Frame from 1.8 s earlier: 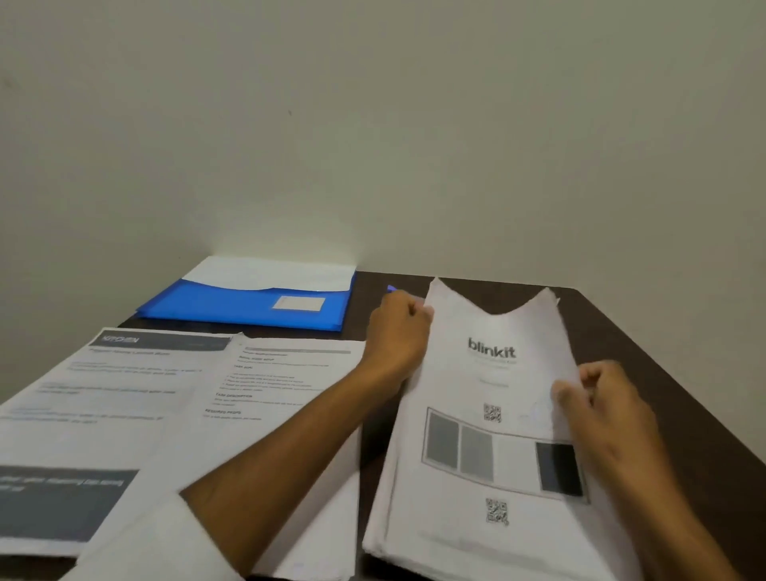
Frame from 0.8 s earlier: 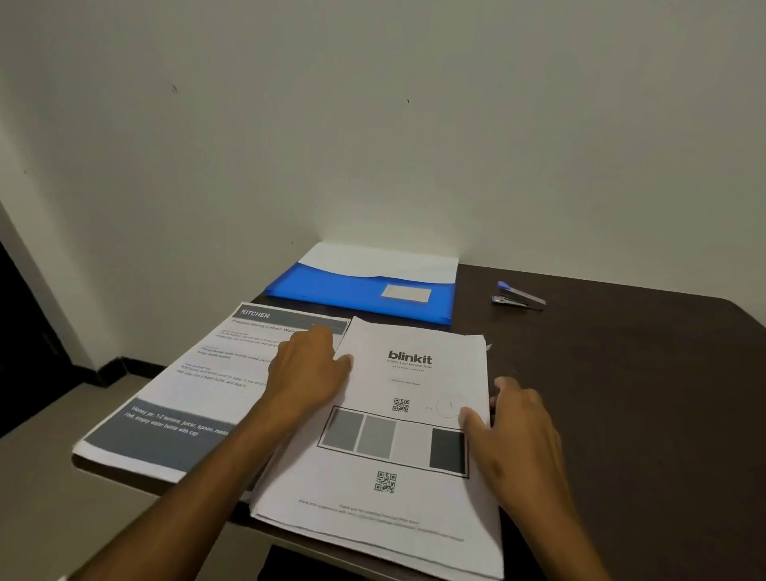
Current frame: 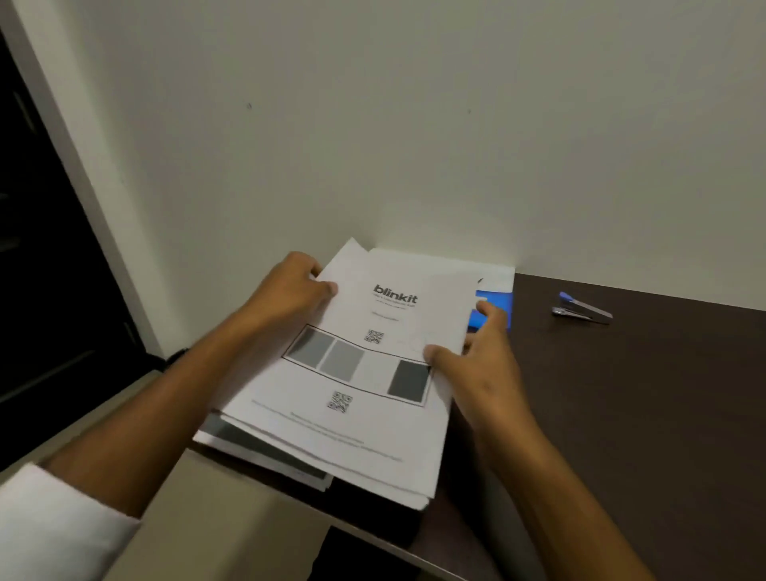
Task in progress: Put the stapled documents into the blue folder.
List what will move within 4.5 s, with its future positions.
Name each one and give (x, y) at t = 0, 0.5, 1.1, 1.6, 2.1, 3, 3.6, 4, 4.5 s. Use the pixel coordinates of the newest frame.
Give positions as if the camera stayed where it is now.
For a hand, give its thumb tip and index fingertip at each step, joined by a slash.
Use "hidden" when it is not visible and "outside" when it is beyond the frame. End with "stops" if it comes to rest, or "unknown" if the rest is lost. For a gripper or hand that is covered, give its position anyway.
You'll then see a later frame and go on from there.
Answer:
stapled document with blinkit cover: (359, 365) (301, 390) (355, 420) (598, 255) (653, 318) outside outside outside outside
left hand: (334, 286)/(327, 291) (272, 343)/(258, 353) (307, 356)/(306, 360) (498, 219)/(489, 211) (585, 294)/(594, 295) outside outside (754, 428)/outside (451, 308)/(443, 288)
right hand: (429, 350)/(468, 302) (362, 373)/(386, 351) (437, 395)/(448, 384) (695, 291)/(701, 258) (761, 337)/(751, 330) outside outside outside (595, 359)/(591, 338)

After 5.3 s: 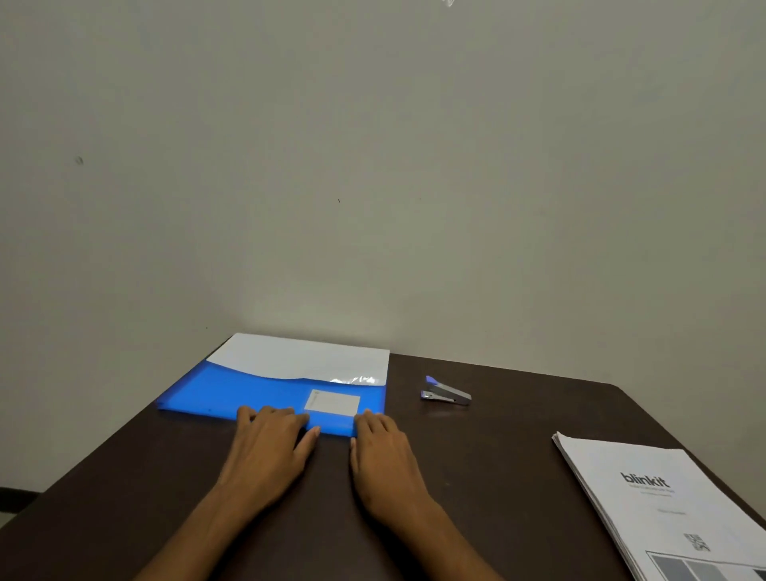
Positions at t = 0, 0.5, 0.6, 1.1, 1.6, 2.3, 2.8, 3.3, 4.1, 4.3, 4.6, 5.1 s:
stapled document with blinkit cover: (682, 527) (682, 527) (682, 527) (682, 527) (682, 527) (682, 527) (682, 527) (682, 527) (682, 527) (682, 527) (682, 527) (726, 577)
blue folder with white flap: (287, 381) (302, 455) (306, 483) (287, 566) (295, 565) outside (366, 571) (368, 562) (360, 557) (334, 550) (329, 521) (334, 510)
left hand: (320, 423)/(310, 431) (301, 553)/(276, 568) outside (227, 525)/(188, 561) (279, 474)/(279, 435) (277, 469)/(280, 438) (393, 478)/(363, 430) (399, 457)/(407, 393) (404, 444)/(409, 449) (364, 530)/(397, 507) (371, 536)/(399, 510) (357, 554)/(403, 487)
right hand: (352, 431)/(355, 406) outside outside (300, 523)/(330, 474) (292, 514)/(302, 495) (555, 556)/(566, 567) (427, 534)/(436, 478) (416, 536)/(396, 481) (417, 543)/(392, 493) (458, 508)/(447, 464) (754, 538)/outside outside

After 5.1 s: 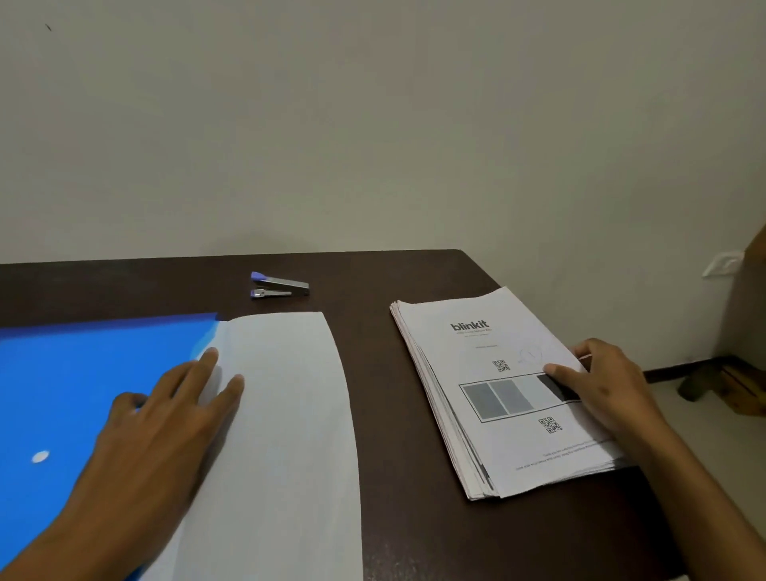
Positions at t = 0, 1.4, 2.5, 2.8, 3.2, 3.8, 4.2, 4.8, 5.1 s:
stapled document with blinkit cover: (512, 386) (334, 446) (61, 469) (20, 463) outside stops
stapled document with numbered list: hidden (496, 387) (496, 387) (496, 387) (496, 387) (496, 387) (514, 387) (520, 351) (479, 341)
blue folder with white flap: (132, 443) (57, 480) (97, 464) (87, 459) (95, 465) (99, 454) (102, 455) (94, 462) (98, 462)
left hand: (162, 478)/(215, 396) (132, 461)/(158, 410) (127, 462)/(171, 404) (155, 426)/(167, 389) (133, 441)/(164, 412) (143, 443)/(170, 417) (139, 444)/(169, 417) (132, 434)/(156, 407) (131, 418)/(153, 402)
right hand: (546, 364)/(566, 364) (393, 413)/(396, 380) (201, 419)/(201, 406) (176, 417)/(193, 418) (277, 370)/(274, 347) (542, 377)/(558, 367) (570, 355)/(571, 362) (596, 332)/(594, 329) (545, 334)/(530, 324)

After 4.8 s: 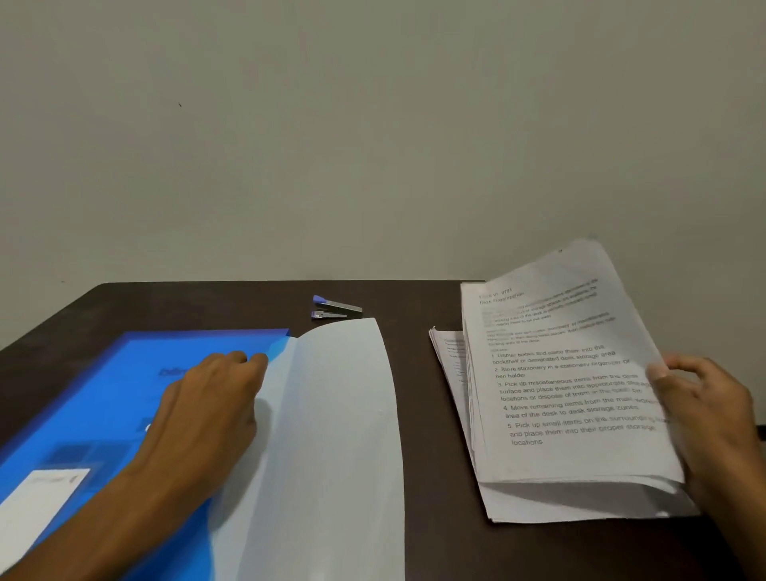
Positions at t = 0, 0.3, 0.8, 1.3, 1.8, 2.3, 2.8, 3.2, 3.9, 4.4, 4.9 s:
stapled document with numbered list: (563, 377) (520, 362) (380, 461) (361, 462) (355, 457) (335, 401) (325, 433) (330, 429) (300, 416) (188, 412) (150, 418)
blue folder with white flap: (186, 446) (186, 447) (139, 466) (130, 467) (120, 463) (130, 469) (115, 478) (110, 479) (91, 482) (168, 470) (181, 471)
left hand: (215, 426)/(238, 402) (215, 412)/(233, 399) (221, 384)/(230, 381) (222, 368)/(237, 356) (223, 363)/(235, 351) (224, 373)/(235, 371) (224, 384)/(241, 375) (210, 457)/(184, 463) (206, 453)/(209, 453) (243, 431)/(256, 428) (214, 523)/(221, 490)
right hand: (650, 367)/(648, 364) (592, 364)/(576, 354) (445, 410)/(447, 411) (435, 429)/(439, 405) (430, 424)/(416, 396) (404, 374)/(398, 355) (391, 380)/(394, 360) (392, 390)/(393, 371) (366, 385)/(357, 377) (268, 394)/(258, 417) (303, 368)/(316, 340)

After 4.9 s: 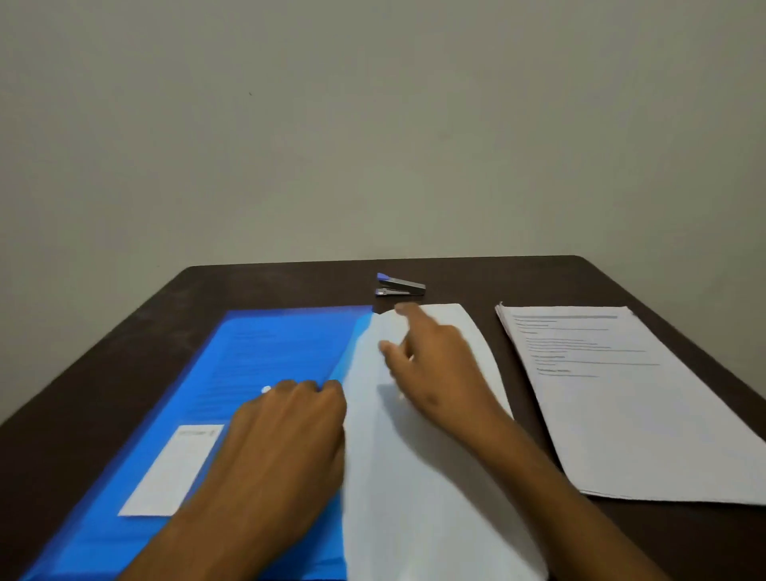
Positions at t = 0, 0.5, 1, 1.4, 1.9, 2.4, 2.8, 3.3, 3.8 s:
stapled document with half-blank text page: (616, 389) (616, 389) (668, 390) (662, 308) (508, 426) (426, 375) (349, 397) (279, 388) (279, 388)
blue folder with white flap: (287, 425) (304, 412) (309, 412) (313, 415) (268, 419) (270, 416) (272, 419) (316, 415) (319, 413)
left hand: (316, 474)/(325, 444) (362, 443)/(337, 435) (369, 432)/(333, 434) (403, 417)/(370, 402) (356, 391)/(352, 398) (364, 402)/(365, 351) (369, 401)/(364, 338) (369, 408)/(370, 364) (364, 425)/(336, 410)
right hand: (384, 340)/(394, 314) (658, 394)/(709, 395) (725, 373)/(734, 376) outside (570, 381)/(554, 369) (486, 342)/(476, 339) (382, 383)/(385, 372) (392, 364)/(400, 334) (674, 401)/(735, 404)

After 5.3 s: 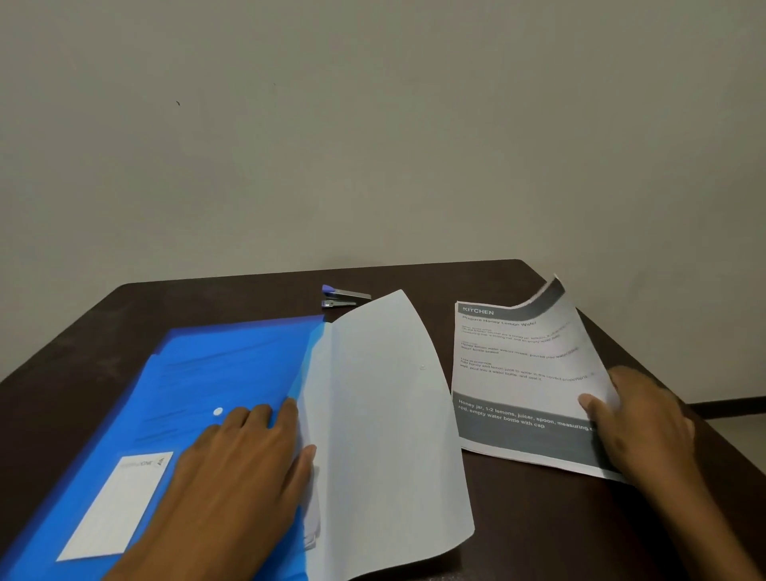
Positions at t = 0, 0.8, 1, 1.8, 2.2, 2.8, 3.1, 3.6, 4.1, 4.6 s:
stapled document with KITCHEN heading: (527, 381) (557, 313) (568, 291) (415, 404) (380, 381) (324, 356) (250, 383) (165, 395) (113, 383) (113, 383)
blue folder with white flap: (239, 441) (232, 435) (230, 433) (197, 425) (192, 419) (200, 422) (220, 428) (235, 424) (251, 431) (215, 442)
left hand: (332, 431)/(315, 373) (309, 439)/(284, 349) (301, 447)/(280, 354) (306, 444)/(283, 360) (291, 447)/(278, 355) (302, 473)/(298, 368) (325, 475)/(306, 385) (316, 466)/(327, 389) (268, 454)/(268, 390) (185, 457)/(190, 418)

